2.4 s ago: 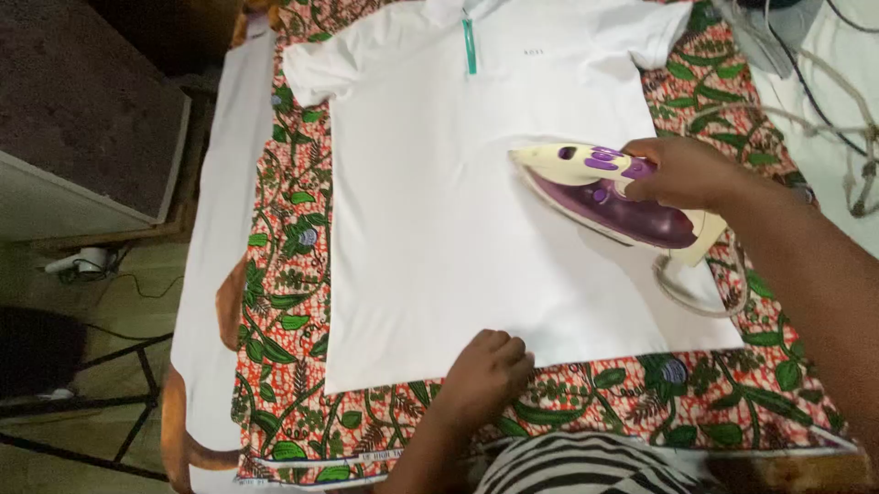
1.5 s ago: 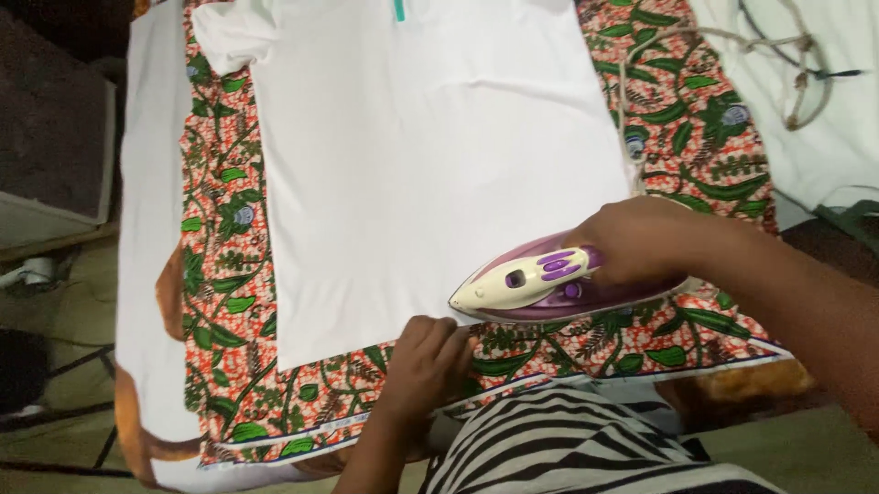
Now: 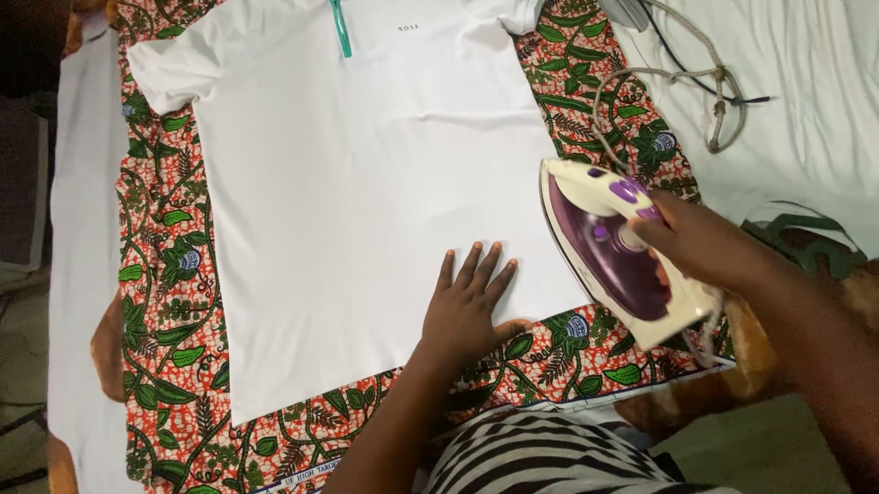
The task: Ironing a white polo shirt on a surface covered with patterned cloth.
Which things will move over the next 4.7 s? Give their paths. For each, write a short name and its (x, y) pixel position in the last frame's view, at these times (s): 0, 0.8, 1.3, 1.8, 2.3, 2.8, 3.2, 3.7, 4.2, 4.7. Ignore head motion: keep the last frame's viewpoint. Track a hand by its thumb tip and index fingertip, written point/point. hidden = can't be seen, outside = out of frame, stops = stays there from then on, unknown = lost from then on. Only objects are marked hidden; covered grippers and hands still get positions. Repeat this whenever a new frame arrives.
purple and cream steam iron: (625, 250) (585, 168) (668, 142) (498, 169) (386, 117) (414, 164) (409, 110) (436, 153) (402, 118) (406, 155)
left hand: (532, 327)/(512, 259) (551, 324)/(546, 288) (605, 298)/(616, 285) (615, 317)/(613, 300) (591, 367)/(591, 355) (402, 231)/(397, 220) (376, 176)/(339, 149) (378, 176)/(342, 150) (376, 177)/(332, 154) (355, 184)/(327, 150)
right hand: (633, 226)/(633, 221) (585, 138)/(597, 127) (658, 109)/(678, 98) (491, 142)/(493, 132) (380, 92)/(380, 70) (408, 152)/(393, 128) (404, 86)/(407, 60) (431, 127)/(437, 103) (391, 93)/(402, 68) (404, 139)/(403, 111)

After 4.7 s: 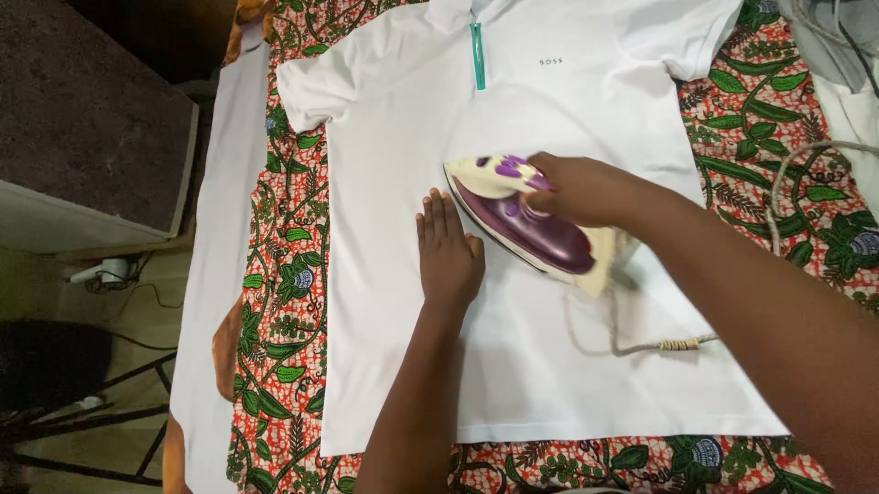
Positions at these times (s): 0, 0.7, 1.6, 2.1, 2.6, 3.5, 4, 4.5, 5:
purple and cream steam iron: (529, 220) (589, 210) (625, 162) (656, 151) (711, 194) (682, 171) (640, 156) (620, 108) (654, 153)
left hand: (467, 235)/(444, 196) (476, 233)/(470, 196) (528, 194)/(508, 163) (531, 196)/(511, 162) (537, 201)/(516, 166) (588, 236)/(560, 189) stops
right hand: (532, 206)/(533, 169) (589, 182)/(622, 171) (630, 137)/(659, 122) (663, 121)/(689, 112) (715, 170)/(741, 155) (688, 148)/(711, 125) (650, 132)/(661, 111) (620, 77)/(635, 70) (656, 125)/(663, 112)

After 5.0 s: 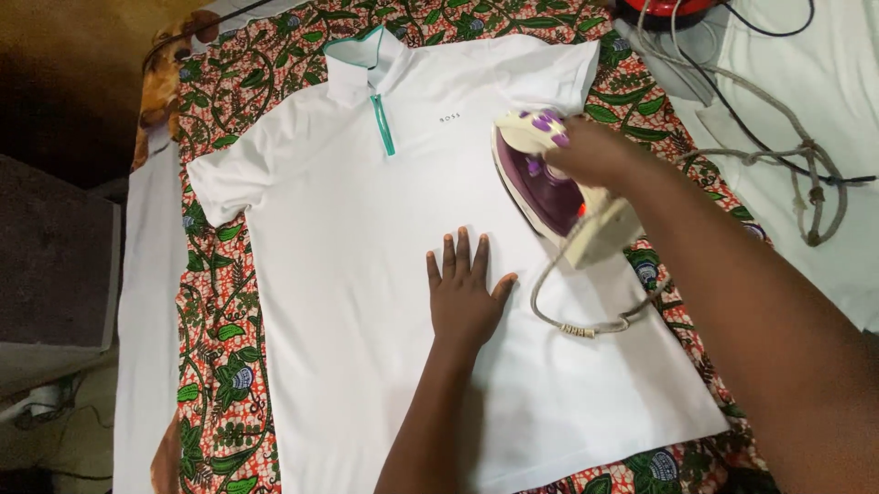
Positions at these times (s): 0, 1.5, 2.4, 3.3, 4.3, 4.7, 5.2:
purple and cream steam iron: (555, 184) (618, 250) (628, 306) (664, 318) (603, 463) outside (562, 407)
left hand: (514, 275)/(481, 234) (476, 268)/(440, 236) (427, 306)/(402, 280) outside outside outside outside
right hand: (548, 160)/(553, 147) (660, 241)/(602, 224) (669, 290)/(632, 254) (708, 318)/(690, 261) (652, 478)/(604, 413) outside/(509, 455) (585, 405)/(569, 357)

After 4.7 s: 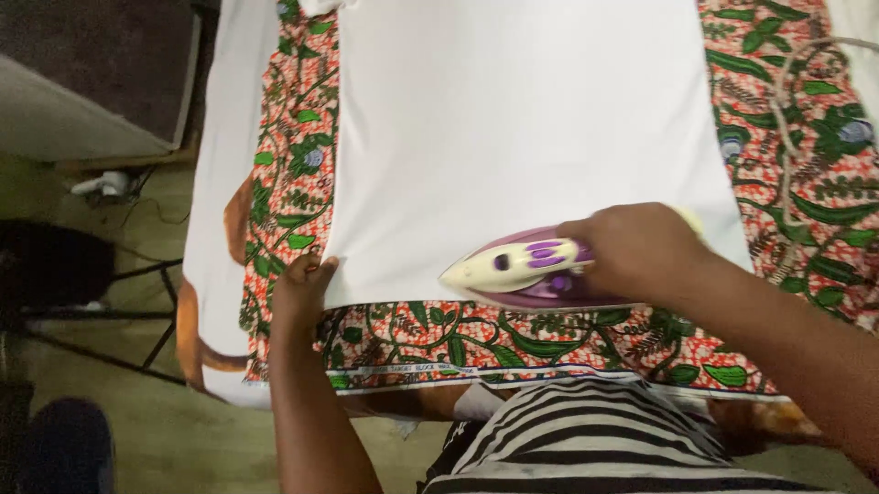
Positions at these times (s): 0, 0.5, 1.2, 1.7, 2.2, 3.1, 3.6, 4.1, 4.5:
purple and cream steam iron: (556, 269) (608, 224) (445, 186) (399, 262) (375, 199) (355, 211) (377, 156) (372, 135) (376, 80)
left hand: (332, 263)/(332, 271) (335, 261)/(333, 272) (327, 269)/(320, 276) (325, 303)/(302, 281) (328, 303)/(305, 291) (327, 257)/(315, 239) (390, 260)/(341, 228) (392, 204)/(350, 177) (395, 205)/(350, 178)
right hand: (582, 279)/(553, 239) (633, 218)/(629, 182) (454, 172)/(452, 151) (398, 262)/(405, 231) (354, 194)/(371, 164) (339, 204)/(357, 178) (372, 124)/(376, 134) (364, 105)/(366, 109) (364, 42)/(371, 53)

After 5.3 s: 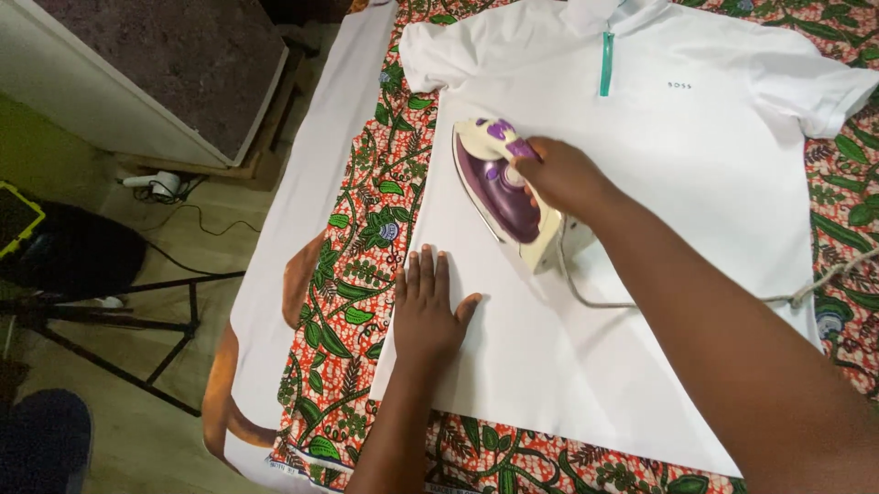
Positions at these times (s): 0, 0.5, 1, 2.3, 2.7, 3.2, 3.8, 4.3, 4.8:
purple and cream steam iron: (505, 189) (486, 141) (518, 174) (574, 161) (576, 119) (616, 191) (620, 103) (626, 137) (598, 77)
left hand: (477, 294)/(437, 252) (479, 286)/(439, 246) (472, 188)/(460, 157) (487, 193)/(461, 162) (488, 192)/(461, 161) (532, 190)/(513, 152) (578, 192)/(558, 157) stops
right hand: (517, 163)/(516, 172) (486, 107)/(487, 117) (527, 144)/(534, 150) (598, 131)/(605, 136) (588, 104)/(590, 108) (638, 172)/(656, 157) (641, 63)/(654, 61) (646, 102)/(649, 98) (611, 38)/(614, 35)

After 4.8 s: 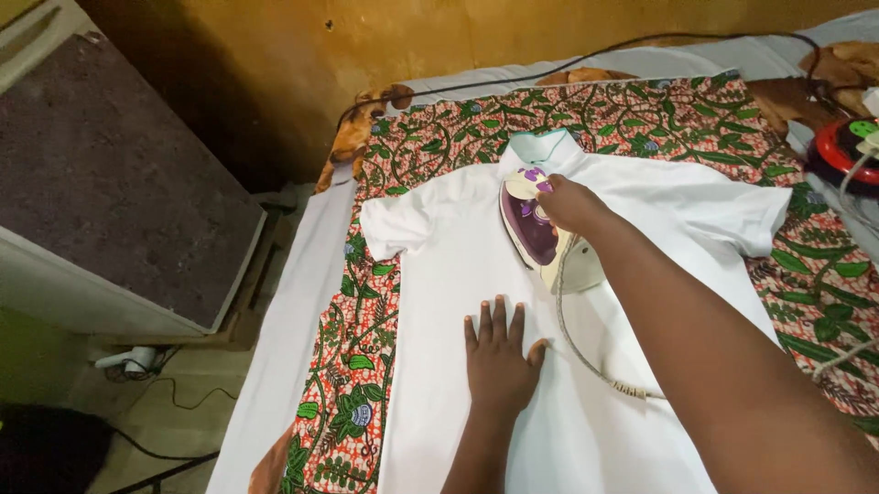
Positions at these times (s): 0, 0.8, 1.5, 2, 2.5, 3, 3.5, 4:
purple and cream steam iron: (541, 226) (597, 306) (584, 234) (626, 352) (746, 353) (691, 372) (613, 428) (540, 339)
left hand: (545, 339)/(517, 304) (544, 345)/(518, 309) (545, 342)/(518, 306) (543, 348)/(517, 314) (504, 467)/(470, 415) outside/(345, 476) outside outside
right hand: (543, 197)/(546, 191) (606, 279)/(606, 265) (586, 205)/(579, 198) (642, 332)/(641, 299) (754, 342)/(767, 302) (735, 361)/(698, 322) (650, 417)/(615, 378) (548, 326)/(550, 291)

